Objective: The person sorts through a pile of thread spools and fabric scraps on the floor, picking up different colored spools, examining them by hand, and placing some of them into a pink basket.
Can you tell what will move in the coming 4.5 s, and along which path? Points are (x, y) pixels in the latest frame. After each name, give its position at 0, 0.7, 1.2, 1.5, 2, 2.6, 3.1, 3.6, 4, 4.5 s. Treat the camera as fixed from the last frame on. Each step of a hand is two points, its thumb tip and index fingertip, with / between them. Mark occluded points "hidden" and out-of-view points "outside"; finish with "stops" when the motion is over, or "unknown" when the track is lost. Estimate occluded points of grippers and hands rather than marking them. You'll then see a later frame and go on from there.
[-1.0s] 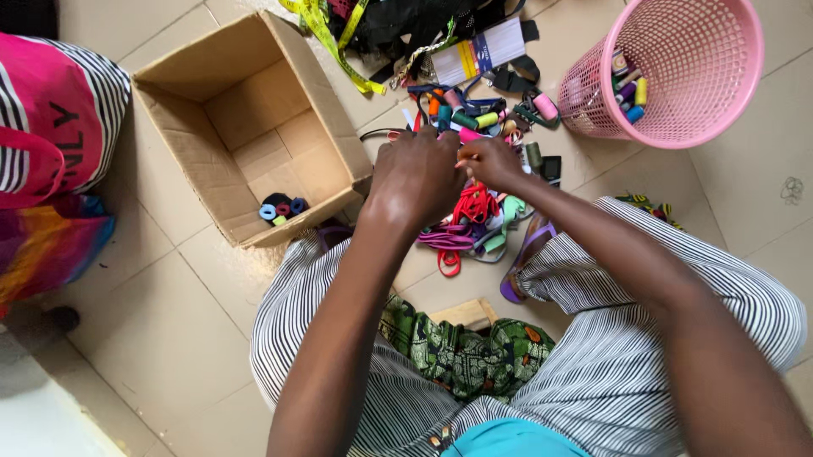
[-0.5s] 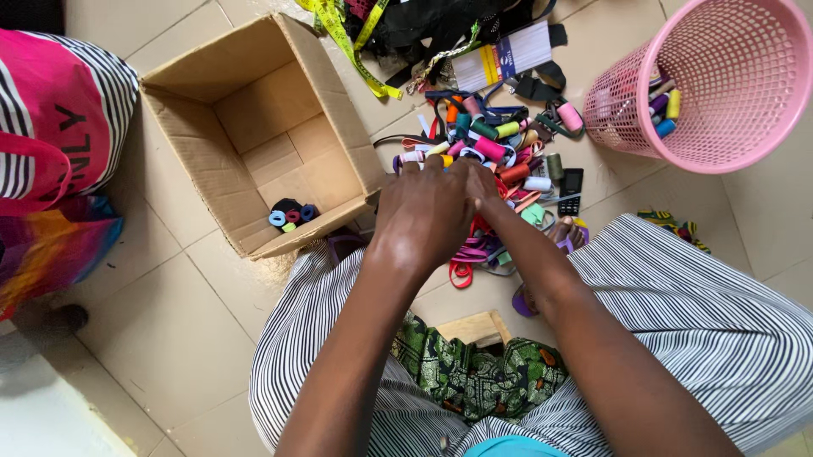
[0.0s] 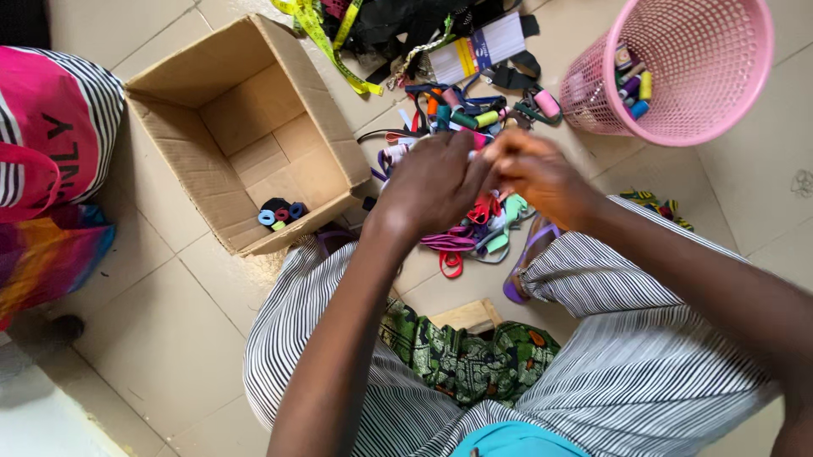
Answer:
maroon thread spool: hidden hidden hidden (424, 149) (554, 159) (621, 148) (534, 123) (599, 152) (581, 135) (593, 138)
left hand: (494, 158)/(470, 149) (224, 32)/(319, 46) (3, 210)/(280, 249) (364, 118)/(387, 160) (412, 118)/(382, 129) (604, 178)/(581, 126) (528, 161)/(500, 98) (574, 179)/(558, 116) (522, 121)/(524, 104) (588, 138)/(569, 100)
right hand: (506, 168)/(500, 169) (431, 151)/(431, 136) (381, 180)/(383, 162) (420, 163)/(419, 142) (546, 187)/(556, 143) (608, 191)/(630, 125) (611, 172)/(629, 121) (638, 186)/(654, 131) (639, 185)/(657, 150) (619, 183)/(633, 159)

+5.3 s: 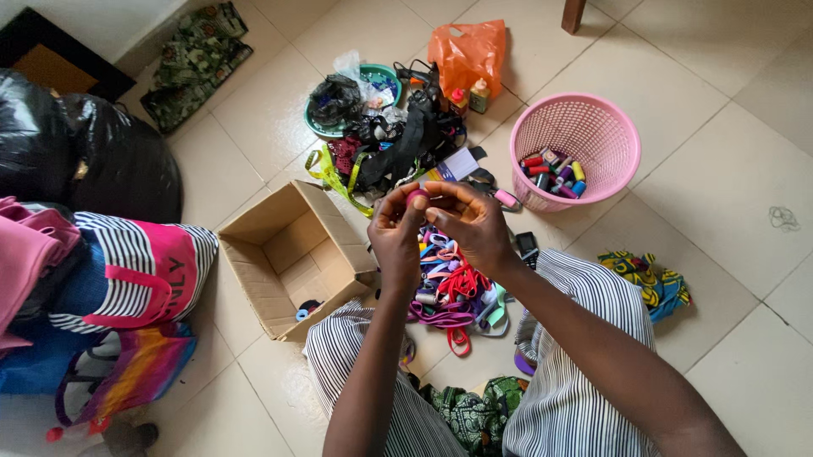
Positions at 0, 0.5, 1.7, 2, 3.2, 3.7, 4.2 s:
maroon thread spool: (418, 199) (424, 198) (417, 196) (413, 198) (410, 216) (425, 229) (422, 235)
left hand: (418, 199)/(416, 187) (414, 199)/(414, 188) (384, 188)/(410, 201) (391, 192)/(411, 202) (399, 203)/(417, 213) (413, 207)/(422, 215) (408, 208)/(416, 213)
right hand: (433, 215)/(428, 188) (430, 214)/(435, 181) (441, 192)/(424, 184) (429, 207)/(422, 185) (428, 215)/(432, 209) (426, 205)/(430, 203) (421, 213)/(424, 215)

